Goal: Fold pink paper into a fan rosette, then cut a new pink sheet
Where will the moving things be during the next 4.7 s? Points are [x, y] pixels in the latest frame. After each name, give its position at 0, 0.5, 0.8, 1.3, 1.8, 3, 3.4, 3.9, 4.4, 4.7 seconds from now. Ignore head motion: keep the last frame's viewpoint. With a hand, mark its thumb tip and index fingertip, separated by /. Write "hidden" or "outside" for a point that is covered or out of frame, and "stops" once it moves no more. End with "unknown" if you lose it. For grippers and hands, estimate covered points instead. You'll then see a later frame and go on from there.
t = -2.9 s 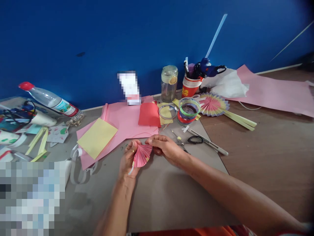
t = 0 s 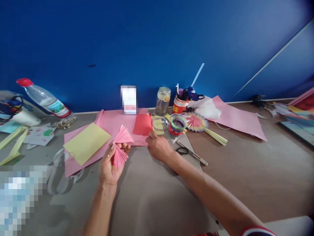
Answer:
pleated pink paper fan with red and yellow layers: [120, 146] [114, 144] [127, 145] [137, 157] [148, 163] [151, 169] [134, 150] [152, 167] [137, 152] [144, 154]
thin white string: hidden hidden hidden hidden [143, 152] [143, 154] [144, 155] [145, 157] [145, 159] [144, 161]
left hand: [116, 145]/[116, 145] [109, 145]/[108, 145] [125, 147]/[122, 146] [140, 151]/[138, 151] [143, 158]/[143, 158] [143, 166]/[140, 165] [127, 148]/[123, 147] [146, 164]/[143, 165] [130, 149]/[127, 150] [136, 149]/[132, 151]
right hand: [149, 145]/[148, 145] [152, 139]/[151, 141] [147, 145]/[147, 149] [145, 147]/[146, 148] [144, 142]/[146, 148] [143, 141]/[144, 144] [143, 169]/[143, 174] [146, 148]/[147, 155] [145, 163]/[148, 170] [148, 172]/[152, 179]

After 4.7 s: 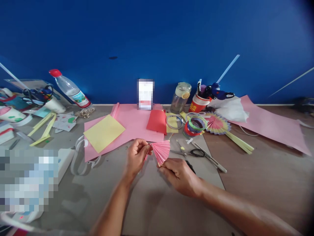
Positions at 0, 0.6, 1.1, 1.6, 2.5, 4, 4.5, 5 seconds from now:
pleated pink paper fan with red and yellow layers: [158, 151] [158, 154] [161, 152] [155, 153] [159, 154] [170, 168] [164, 170] [161, 165]
left hand: [151, 145]/[146, 146] [149, 147]/[149, 149] [152, 150]/[153, 152] [147, 148]/[142, 148] [149, 148]/[148, 147] [156, 156]/[160, 158] [160, 156]/[158, 161] [157, 156]/[159, 160]
right hand: [162, 169]/[165, 177] [168, 177]/[171, 183] [167, 174]/[171, 182] [161, 149]/[160, 154] [165, 176]/[152, 167] [164, 150]/[157, 151] [162, 154]/[156, 156] [163, 152]/[158, 150]

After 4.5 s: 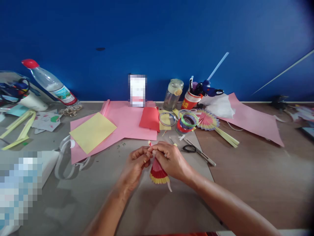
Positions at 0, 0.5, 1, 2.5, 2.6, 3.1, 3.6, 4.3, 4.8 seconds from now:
pleated pink paper fan with red and yellow layers: [157, 168] [154, 163] [153, 159] [161, 177] [162, 177] [161, 170] [161, 176] [152, 168] [154, 168]
thin white string: hidden [152, 150] hidden [151, 157] hidden hidden hidden [150, 152] [150, 150]
left hand: [153, 155]/[151, 159] [150, 154]/[152, 158] [150, 154]/[153, 158] [158, 160]/[154, 159] [160, 162]/[154, 161] [155, 154]/[151, 155] [154, 155]/[148, 156] [146, 154]/[152, 156] [148, 156]/[152, 154]
right hand: [155, 151]/[149, 155] [156, 150]/[151, 148] [153, 152]/[152, 146] [154, 157]/[152, 156] [155, 160]/[150, 160] [157, 152]/[152, 152] [156, 156]/[155, 164] [154, 150]/[150, 153] [157, 151]/[156, 155]

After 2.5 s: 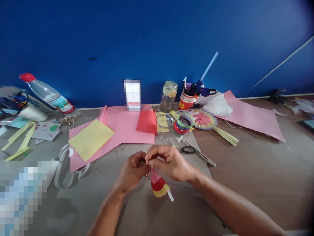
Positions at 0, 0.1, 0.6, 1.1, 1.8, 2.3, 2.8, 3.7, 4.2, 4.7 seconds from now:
pleated pink paper fan with red and yellow layers: [157, 182] [159, 182] [158, 175] [158, 180] [149, 172] [151, 173] [151, 159] [152, 169] [152, 167] [151, 161]
thin white string: [147, 162] hidden hidden hidden [147, 156] [147, 154] [147, 152] [149, 155] hidden hidden
left hand: [155, 164]/[151, 163] [156, 166]/[151, 166] [151, 158]/[148, 160] [150, 159]/[144, 161] [143, 159]/[148, 161] [145, 160]/[148, 158] [144, 156]/[149, 152] [146, 155]/[146, 160] [148, 159]/[148, 159] [146, 158]/[148, 161]
right hand: [149, 162]/[148, 161] [150, 165]/[145, 166] [154, 157]/[149, 156] [153, 161]/[151, 169] [151, 154]/[147, 157] [153, 155]/[153, 159] [157, 150]/[156, 155] [155, 152]/[154, 156] [153, 155]/[154, 161] [153, 153]/[150, 154]

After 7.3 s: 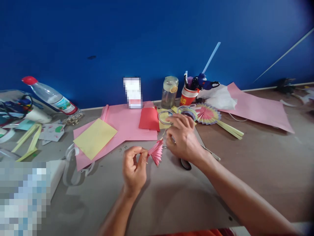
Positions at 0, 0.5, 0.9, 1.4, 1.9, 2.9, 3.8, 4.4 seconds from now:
pleated pink paper fan with red and yellow layers: [156, 153] [149, 167] [148, 169] [150, 166] [151, 167] [151, 168] [158, 162] [152, 150]
thin white string: [162, 137] [146, 152] [148, 152] hidden hidden hidden [153, 153] [153, 149]
left hand: [145, 154]/[140, 150] [144, 148]/[137, 145] [147, 149]/[141, 145] [150, 151]/[144, 146] [150, 151]/[144, 145] [150, 152]/[145, 146] [151, 152]/[145, 146] [148, 151]/[144, 149]
right hand: [170, 135]/[169, 139] [150, 156]/[149, 156] [151, 156]/[153, 159] [153, 155]/[156, 158] [153, 156]/[156, 159] [154, 157]/[157, 160] [159, 151]/[153, 155] [160, 146]/[159, 151]

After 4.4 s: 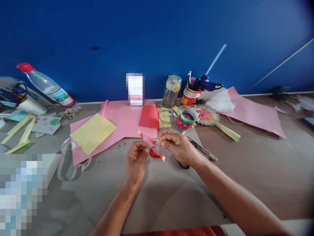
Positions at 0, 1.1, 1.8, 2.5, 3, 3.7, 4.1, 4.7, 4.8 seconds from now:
pleated pink paper fan with red and yellow layers: [153, 147] [157, 159] [157, 156] [152, 146] [152, 144] [151, 147] [145, 135] [148, 149] [148, 145]
black-handled scissors: [186, 146] [186, 146] [186, 146] [186, 146] [181, 150] [179, 151] [173, 144] [188, 153] [188, 153]
left hand: [149, 148]/[145, 146] [149, 152]/[155, 154] [154, 150]/[153, 140] [145, 146]/[149, 144] [144, 144]/[144, 143] [147, 145]/[145, 146] [145, 144]/[143, 145] stops
right hand: [162, 143]/[160, 148] [158, 140]/[162, 147] [161, 141]/[162, 145] [153, 168]/[154, 172] [183, 158]/[179, 150] [185, 162]/[182, 153] [174, 148]/[164, 146] [151, 144]/[147, 147] [150, 144]/[148, 148]

